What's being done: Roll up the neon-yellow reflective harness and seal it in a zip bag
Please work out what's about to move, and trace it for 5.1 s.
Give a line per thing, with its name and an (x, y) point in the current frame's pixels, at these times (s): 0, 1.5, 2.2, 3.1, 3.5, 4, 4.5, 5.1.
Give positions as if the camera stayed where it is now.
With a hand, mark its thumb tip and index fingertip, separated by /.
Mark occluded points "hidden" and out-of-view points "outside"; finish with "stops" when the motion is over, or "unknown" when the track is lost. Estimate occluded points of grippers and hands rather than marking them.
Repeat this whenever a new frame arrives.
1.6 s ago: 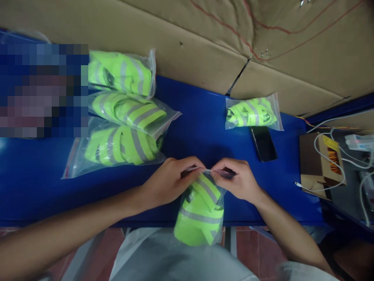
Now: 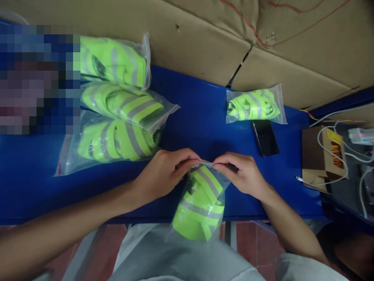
zip bag with rolled neon-yellow harness: (200, 203) (199, 208) (199, 203) (200, 205) (203, 212) (207, 207) (210, 198) (229, 144)
left hand: (199, 161)/(201, 165) (205, 171)/(203, 173) (203, 167)/(202, 169) (204, 169)/(203, 171) (206, 173)/(207, 176) (206, 173)/(210, 176) (203, 165)/(211, 160) (177, 150)/(186, 113)
right hand: (214, 167)/(212, 167) (210, 172)/(209, 171) (218, 170)/(217, 168) (219, 168)/(218, 167) (211, 175)/(211, 173) (219, 172)/(220, 172) (224, 169)/(225, 170) (261, 132)/(259, 128)

